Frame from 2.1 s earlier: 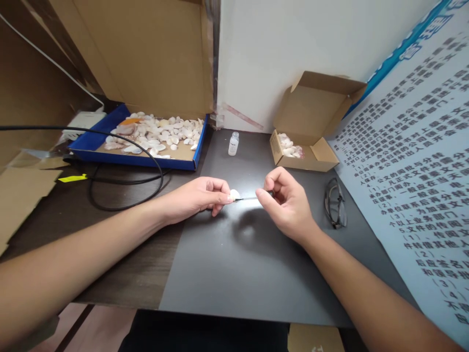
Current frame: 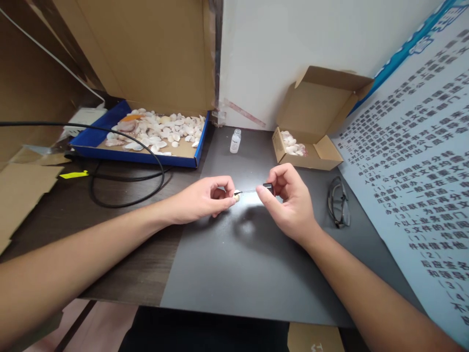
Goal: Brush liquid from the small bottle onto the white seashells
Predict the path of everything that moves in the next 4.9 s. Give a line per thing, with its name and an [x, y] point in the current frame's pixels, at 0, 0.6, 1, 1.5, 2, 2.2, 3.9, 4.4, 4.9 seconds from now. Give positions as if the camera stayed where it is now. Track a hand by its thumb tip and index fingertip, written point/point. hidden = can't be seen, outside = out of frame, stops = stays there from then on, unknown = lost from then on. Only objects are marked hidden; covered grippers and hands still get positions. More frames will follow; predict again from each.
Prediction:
small white seashell: [236, 197] [236, 196] [236, 193] [235, 190] [235, 188] [235, 189] [235, 189] [233, 183] [234, 182]
applicator brush with black cap: [256, 190] [255, 196] [260, 186] [256, 192] [265, 186] [257, 194] hidden [266, 193] [258, 191]
left hand: [244, 202]/[230, 202] [242, 201]/[230, 202] [243, 199]/[231, 200] [242, 196]/[226, 198] [241, 194]/[225, 197] [243, 194]/[225, 198] [240, 196]/[227, 198] [238, 190]/[225, 193] [238, 189]/[224, 192]
right hand: [256, 189]/[273, 188] [255, 195]/[271, 193] [262, 187]/[275, 186] [253, 195]/[267, 193] [266, 183]/[280, 187] [257, 194]/[269, 195] unknown

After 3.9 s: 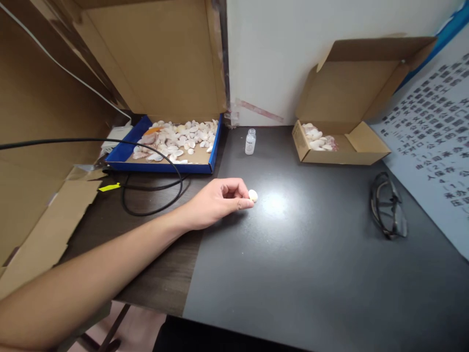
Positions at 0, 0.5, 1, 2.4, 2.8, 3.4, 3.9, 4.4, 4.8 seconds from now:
small white seashell: [253, 196] [250, 190] [250, 189] [248, 189] [247, 184] [245, 180] [246, 183] [247, 182] [247, 186]
applicator brush with black cap: hidden [288, 202] [278, 197] [277, 192] [272, 196] [272, 190] stops
left hand: [259, 204]/[245, 205] [256, 197]/[241, 201] [255, 197]/[241, 200] [255, 193]/[244, 198] [250, 188]/[240, 194] [250, 184]/[240, 190] [251, 185]/[241, 191] stops

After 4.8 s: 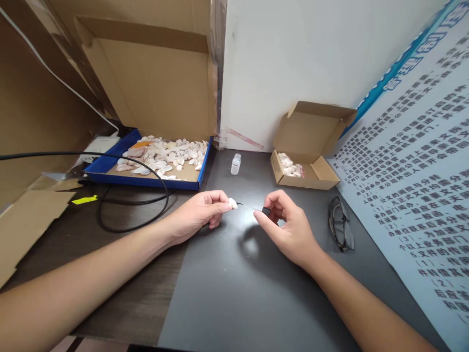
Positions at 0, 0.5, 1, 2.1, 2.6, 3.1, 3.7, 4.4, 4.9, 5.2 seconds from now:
small white seashell: [232, 203] [235, 206] [236, 205] [234, 206] [235, 206] [234, 212] stops
left hand: [237, 205]/[228, 211] [237, 208]/[228, 213] [236, 205]/[228, 213] [237, 208]/[225, 214] [238, 209]/[225, 214] [242, 214]/[227, 220] [242, 217]/[228, 222] [242, 217]/[230, 223] [240, 218]/[229, 223] [239, 217]/[225, 222]

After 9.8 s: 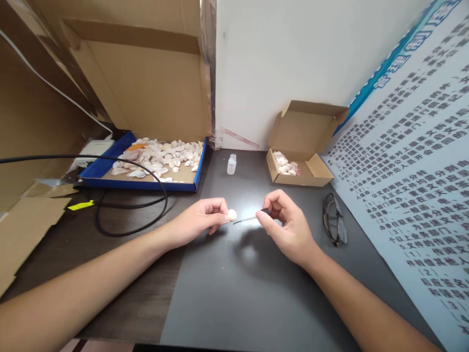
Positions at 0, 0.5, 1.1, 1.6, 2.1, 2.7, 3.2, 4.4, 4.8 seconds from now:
small white seashell: [232, 215] [233, 213] [234, 206] [232, 204] [231, 202] [235, 207] [231, 204] [227, 197] [228, 198]
applicator brush with black cap: [252, 218] [251, 210] [240, 210] [241, 209] [243, 204] [242, 210] [242, 211] [243, 215] [243, 216]
left hand: [234, 217]/[223, 221] [234, 217]/[224, 222] [234, 212]/[224, 215] [233, 209]/[224, 213] [232, 206]/[223, 211] [236, 212]/[226, 218] [234, 208]/[225, 212] [229, 200]/[220, 206] [230, 202]/[221, 207]
right hand: [256, 212]/[266, 213] [258, 213]/[265, 210] [244, 220]/[251, 216] [242, 217]/[248, 216] [245, 214]/[253, 213] [239, 226]/[257, 224] [240, 224]/[257, 223] [242, 226]/[258, 227] [243, 226]/[259, 227]

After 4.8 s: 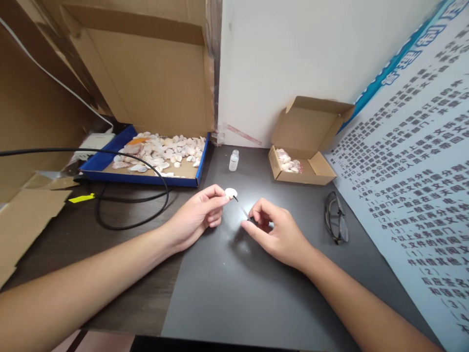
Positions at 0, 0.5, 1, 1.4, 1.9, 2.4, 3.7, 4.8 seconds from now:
applicator brush with black cap: [245, 212] [251, 204] [253, 203] [251, 206] [247, 215] stops

